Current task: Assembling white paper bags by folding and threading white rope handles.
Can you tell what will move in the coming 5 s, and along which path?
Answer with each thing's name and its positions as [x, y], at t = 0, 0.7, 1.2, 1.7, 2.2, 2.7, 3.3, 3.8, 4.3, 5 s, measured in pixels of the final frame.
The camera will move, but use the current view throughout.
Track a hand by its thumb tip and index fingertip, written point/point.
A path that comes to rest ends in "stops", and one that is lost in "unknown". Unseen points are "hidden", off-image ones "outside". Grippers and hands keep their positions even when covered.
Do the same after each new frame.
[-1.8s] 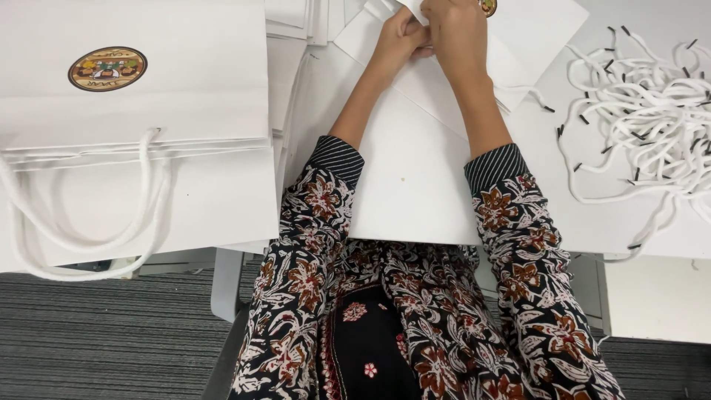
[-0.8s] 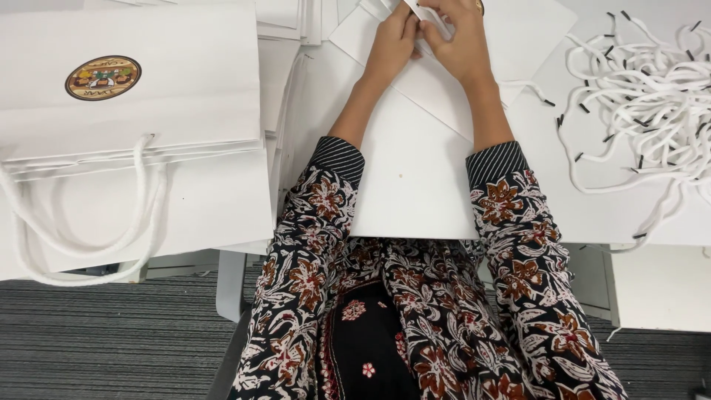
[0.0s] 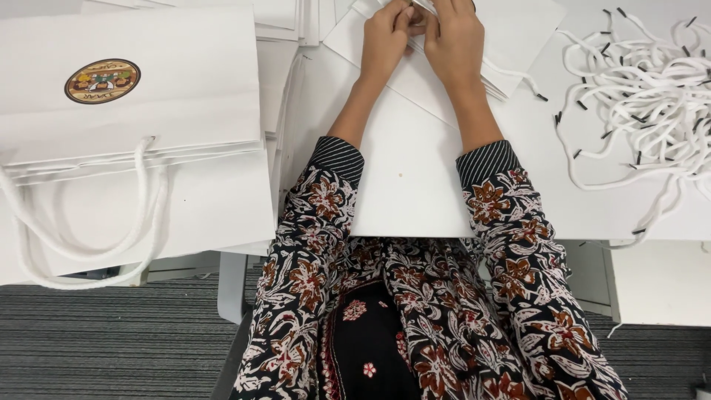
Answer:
white paper bag with oval logo: [450, 47] [448, 49] [450, 49] [447, 45] [437, 40] [440, 40] [435, 41] stops
white rope handle with black tips: [498, 70] [464, 60] [452, 4] [472, 5] [473, 32] [469, 35] [465, 32] [468, 30] [464, 33] [472, 31]
left hand: [410, 8]/[418, 17] [402, 0]/[408, 26] [400, 1]/[410, 22] [399, 1]/[406, 12] [460, 45]/[458, 40] [460, 57]/[461, 49] [461, 57]/[460, 43] [463, 57]/[460, 38] [458, 56]/[454, 38] [462, 55]/[458, 42]
right hand: [434, 17]/outside [438, 32]/[442, 24] outside outside [479, 44]/[479, 38] [471, 46]/[472, 41] [465, 49]/[469, 45] [474, 44]/[472, 40] [465, 50]/[467, 44] [482, 17]/[475, 28]

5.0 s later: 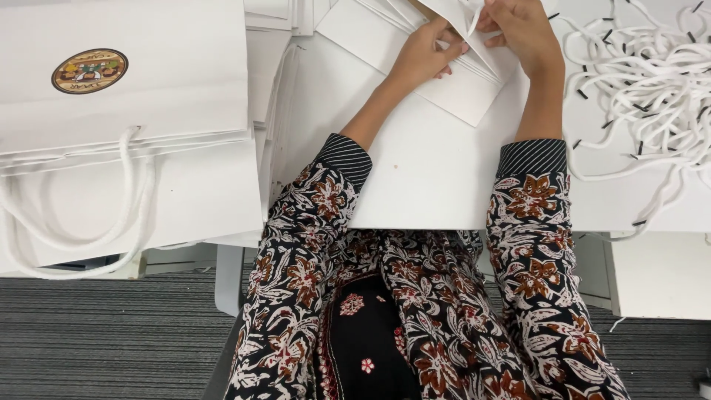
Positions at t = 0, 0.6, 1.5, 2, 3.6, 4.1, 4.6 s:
white paper bag with oval logo: [435, 31] [438, 29] [439, 29] [439, 27] [419, 36] [414, 29] [416, 29]
white rope handle with black tips: [475, 19] [486, 12] [484, 6] [495, 4] hidden hidden hidden
left hand: [465, 44]/[461, 31] [455, 17]/[453, 42] [456, 16]/[456, 36] [466, 51]/[469, 15] [430, 36]/[439, 31] [447, 26]/[443, 15] [449, 21]/[448, 19]
right hand: [486, 4]/[479, 16] outside [573, 27]/[568, 22] outside unknown

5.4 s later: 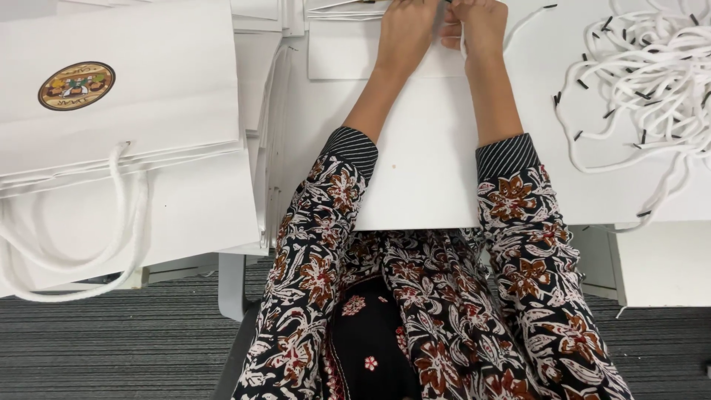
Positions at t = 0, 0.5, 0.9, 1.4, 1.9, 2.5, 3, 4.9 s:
white rope handle with black tips: [509, 40] [500, 45] [499, 45] [498, 42] [501, 40] [501, 42] [507, 33] [561, 19]
left hand: [422, 13]/[430, 4] [421, 11]/[422, 10] [422, 5]/[426, 4] [428, 10]/[424, 6] [421, 3]/[418, 9] [432, 8]/[438, 1] [414, 5]/[415, 6] [429, 8]/[426, 8]
right hand: [453, 0]/[452, 7] [450, 2]/[439, 11] [442, 1]/[430, 10] outside/[437, 9] [443, 10]/[438, 11] [446, 14]/[436, 15] [443, 16]/[437, 14] outside

